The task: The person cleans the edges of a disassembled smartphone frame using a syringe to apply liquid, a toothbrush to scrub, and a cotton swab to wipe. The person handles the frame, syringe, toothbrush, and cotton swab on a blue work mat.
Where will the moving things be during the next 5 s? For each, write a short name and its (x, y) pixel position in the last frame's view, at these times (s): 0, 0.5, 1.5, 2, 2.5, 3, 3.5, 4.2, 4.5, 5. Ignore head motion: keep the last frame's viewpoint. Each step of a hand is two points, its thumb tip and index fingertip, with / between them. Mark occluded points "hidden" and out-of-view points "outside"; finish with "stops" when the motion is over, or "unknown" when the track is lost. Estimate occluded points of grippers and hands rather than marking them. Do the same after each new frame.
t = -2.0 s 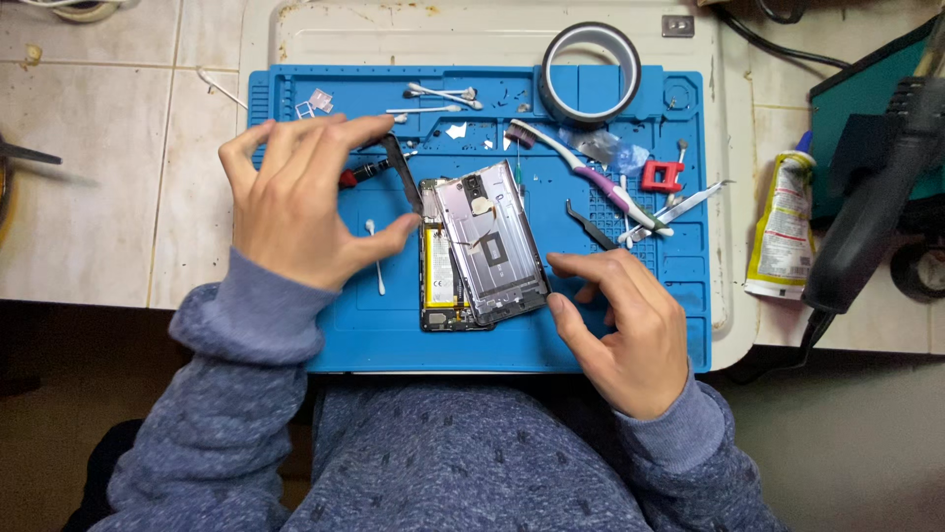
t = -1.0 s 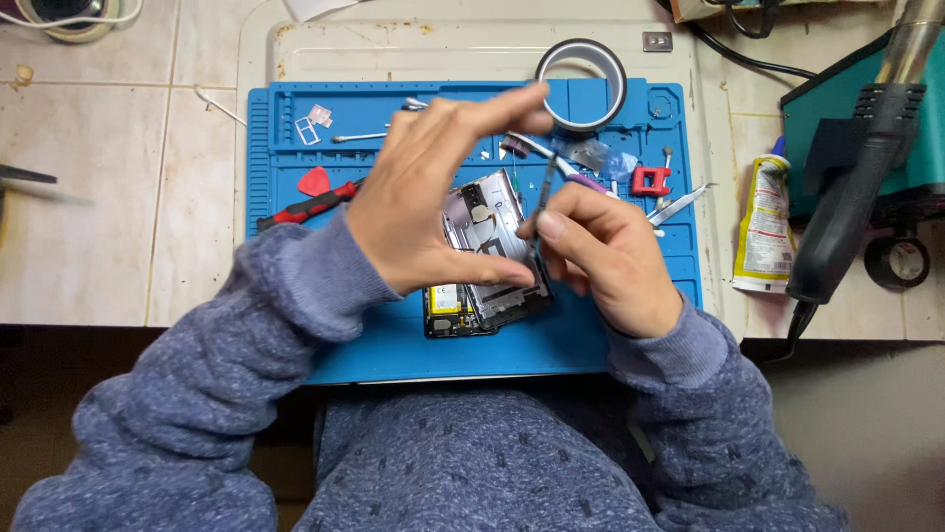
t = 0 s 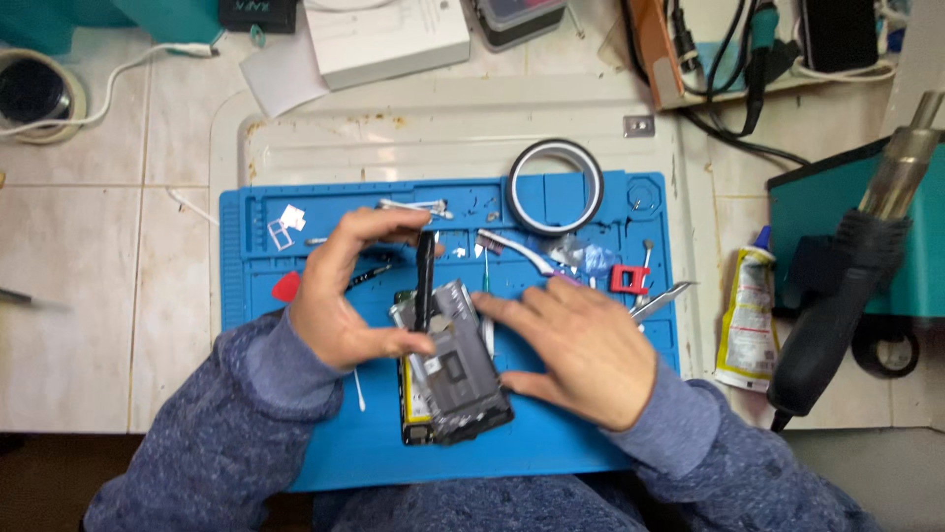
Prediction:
narrow black phone frame piece: (424, 281) (419, 272) (433, 315) (445, 313) (426, 253) (439, 240) (431, 226) (443, 238) stops
clear syringe with green needle hub: (487, 322) (515, 325) (638, 311) (600, 307) (571, 326) (561, 319) (553, 312) (562, 324) stops
left hand: (430, 354)/(413, 218) (434, 346)/(413, 214) (451, 374)/(438, 257) (450, 370)/(440, 249) (445, 298)/(423, 200) (460, 288)/(438, 193) (452, 270)/(430, 185) (466, 289)/(446, 201) stops
right hand: (497, 378)/(487, 295) (519, 380)/(511, 348) (656, 314)/(688, 275) (619, 298)/(613, 281) (587, 323)/(581, 307) (586, 318)/(577, 303) (575, 310)/(564, 296) (584, 326)/(576, 311) stops

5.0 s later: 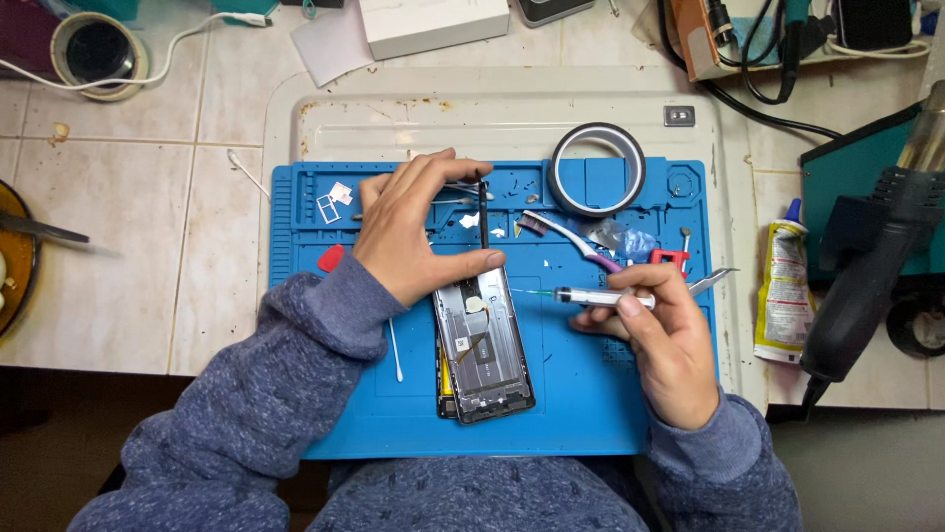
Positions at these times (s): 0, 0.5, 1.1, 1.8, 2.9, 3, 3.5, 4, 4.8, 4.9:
narrow black phone frame piece: (483, 213) (490, 240) (493, 268) (491, 270) (484, 258) (481, 245) (476, 254) (488, 276) (502, 291) (514, 297)
clear syringe with green needle hub: (602, 299) (618, 299) (627, 293) (643, 314) (635, 308) (636, 300) (637, 309) (644, 306) (680, 343) (700, 340)
left hand: (505, 264)/(487, 177) (501, 302)/(497, 198) (498, 334)/(510, 225) (485, 345)/(494, 218) (492, 319)/(484, 211) (484, 310)/(484, 203) (488, 329)/(481, 209) (497, 338)/(496, 232) (498, 380)/(507, 243) (515, 372)/(515, 242)
right hand: (622, 299)/(611, 285) (645, 295)/(630, 287) (657, 295)/(640, 289) (671, 315)/(653, 309) (648, 297)/(647, 294) (653, 290)/(648, 292) (653, 302)/(658, 300) (664, 306)/(660, 301) (708, 351)/(721, 329) (719, 346)/(733, 325)

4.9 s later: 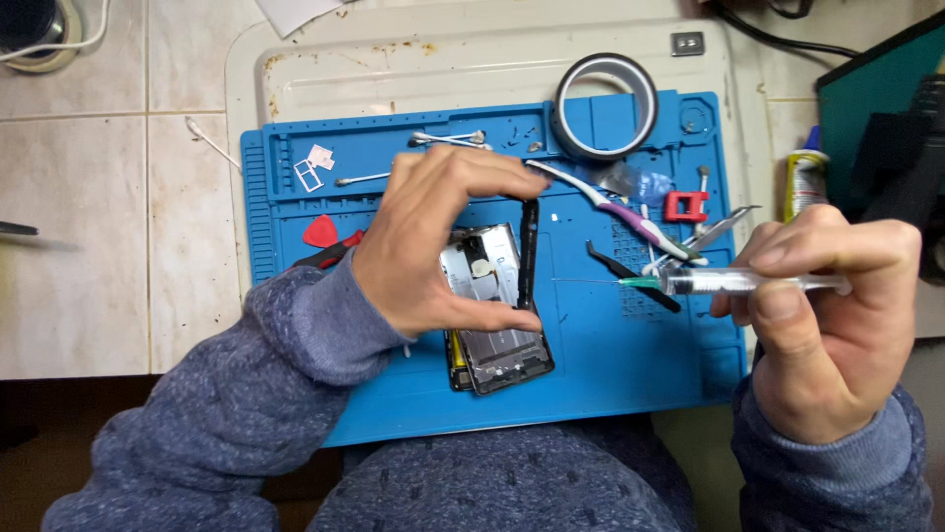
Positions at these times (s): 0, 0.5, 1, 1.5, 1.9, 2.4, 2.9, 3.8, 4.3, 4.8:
narrow black phone frame piece: (529, 254) (598, 272) (566, 260) (560, 263) stops
clear syringe with green needle hub: (744, 281) (755, 286) (763, 291) (732, 300) (723, 298) (720, 298) (721, 299) (729, 292) (725, 293) (740, 287)
left hand: (536, 336)/(526, 192) (591, 350)/(619, 226) (562, 338)/(579, 203) (562, 342)/(576, 209) (563, 345)/(571, 207) (560, 345)/(572, 206) (560, 341)/(574, 201) stops
right hand: (770, 285)/(781, 260) (773, 281)/(784, 268) (765, 281)/(799, 272) (737, 292)/(784, 284) (723, 288)/(774, 283) (720, 289)/(773, 284) (716, 289)/(772, 287) (724, 280)/(775, 277) (725, 283)/(783, 281) (742, 279)/(800, 274)

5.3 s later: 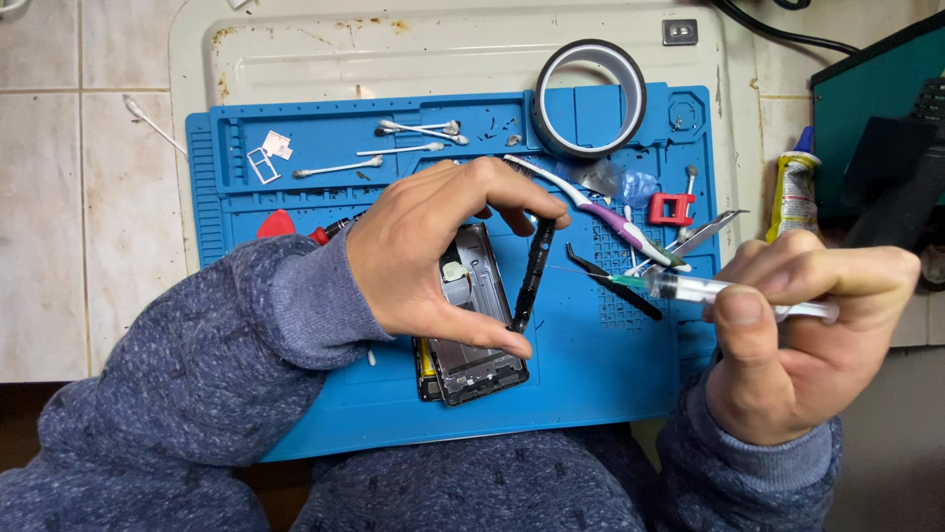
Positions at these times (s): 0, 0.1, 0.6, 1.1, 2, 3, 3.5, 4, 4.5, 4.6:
narrow black phone frame piece: (533, 275) (533, 276) (533, 277) (536, 284) (540, 252) (539, 261) (539, 261) (538, 260) (533, 269) (537, 269)
clear syringe with green needle hub: (731, 297) (718, 296) (746, 288) (736, 286) (765, 302) (702, 326) (702, 328) (707, 333) (749, 292) (752, 292)
left hand: (527, 356)/(556, 210) (528, 356)/(556, 213) (516, 358)/(555, 209) (508, 361)/(558, 218) (508, 334)/(551, 179) (509, 344)/(553, 189) (505, 347)/(550, 187) (509, 347)/(551, 187) (495, 324)/(557, 198) (502, 333)/(560, 195)
right hand: (732, 284)/(794, 287) (723, 288)/(786, 288) (753, 279)/(817, 282) (739, 268)/(795, 277) (787, 297)/(846, 295) (722, 327)/(766, 326) (697, 322)/(724, 343) (722, 329)/(764, 333) (763, 282)/(822, 281) (761, 284)/(824, 279)

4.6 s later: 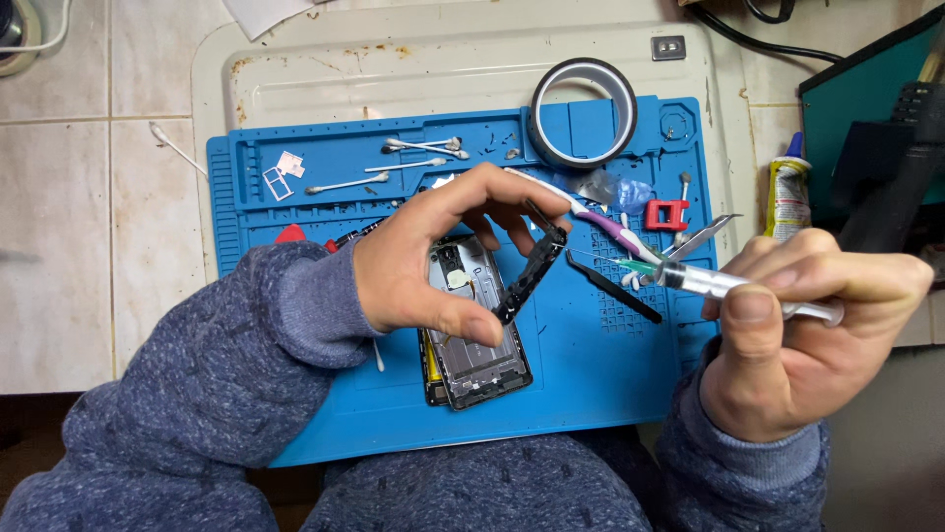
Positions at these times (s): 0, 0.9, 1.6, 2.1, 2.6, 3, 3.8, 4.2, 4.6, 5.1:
narrow black phone frame piece: (532, 273) (525, 238) (526, 255) (525, 274) (528, 252) (531, 256) (521, 241) (528, 247) (529, 256) (530, 254)
clear syringe with green needle hub: (738, 291) (624, 291) (566, 317) stops
pink and white toothbrush: (598, 220) (598, 220) (612, 237) (641, 230) (668, 256) (688, 264) (634, 283) (630, 305) (640, 279) (640, 271)
left hand: (499, 333)/(552, 204) (525, 312)/(529, 180) (531, 326)/(533, 191) (512, 351)/(540, 216) (521, 324)/(541, 197) (525, 324)/(548, 199) (513, 321)/(521, 175) (519, 323)/(535, 184) (516, 333)/(541, 195) (517, 327)/(543, 194)
right hand: (744, 283)/(805, 277) (624, 299)/(658, 307) (616, 251)/(630, 220) (658, 260)/(690, 250) (695, 279)/(679, 268) (712, 283)/(688, 273) (648, 292)/(645, 277) (647, 311)/(644, 290) (656, 280)/(659, 263) (653, 273)/(659, 253)

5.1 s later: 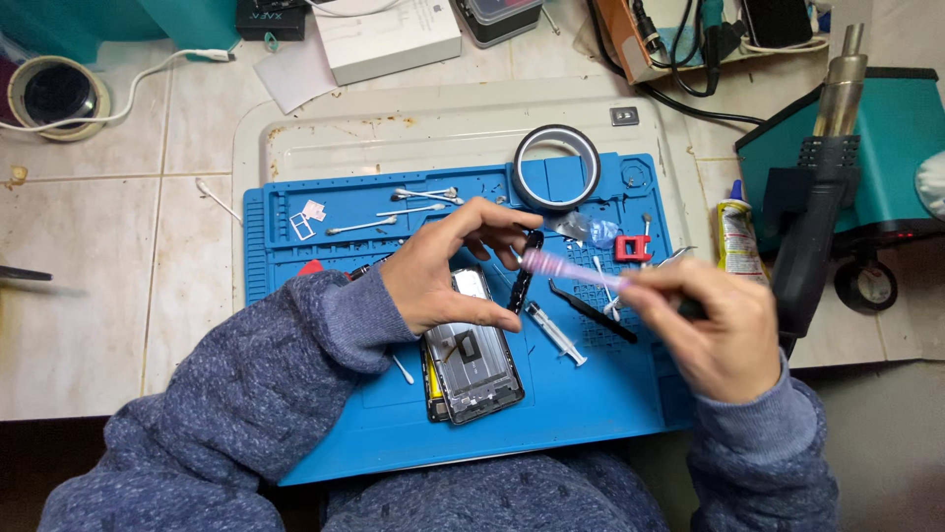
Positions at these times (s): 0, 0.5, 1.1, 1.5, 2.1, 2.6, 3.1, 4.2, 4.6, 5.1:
narrow black phone frame piece: (524, 272) (527, 284) (530, 298) (525, 310) (524, 308) (525, 307) (534, 288) (522, 292) (522, 276) (522, 279)
pink and white toothbrush: (614, 282) (633, 267) (623, 245) (606, 258) (617, 247) (615, 257) (591, 295) (632, 255) (613, 261) (609, 270)
left hand: (515, 334)/(534, 223) (512, 334)/(544, 230) (511, 353)/(554, 249) (506, 360)/(557, 258) (503, 363)/(557, 259) (507, 361)/(555, 254) (508, 354)/(550, 241) (502, 355)/(545, 241) (501, 327)/(543, 224) (502, 328)/(539, 224)
right hand: (628, 289)/(632, 273) (644, 271)/(646, 255) (638, 237)/(633, 230) (618, 252)/(606, 253) (629, 244)/(623, 236) (632, 257)/(626, 249) (602, 287)/(599, 283) (649, 258)/(651, 242) (621, 272)/(630, 258) (624, 282)/(631, 271)

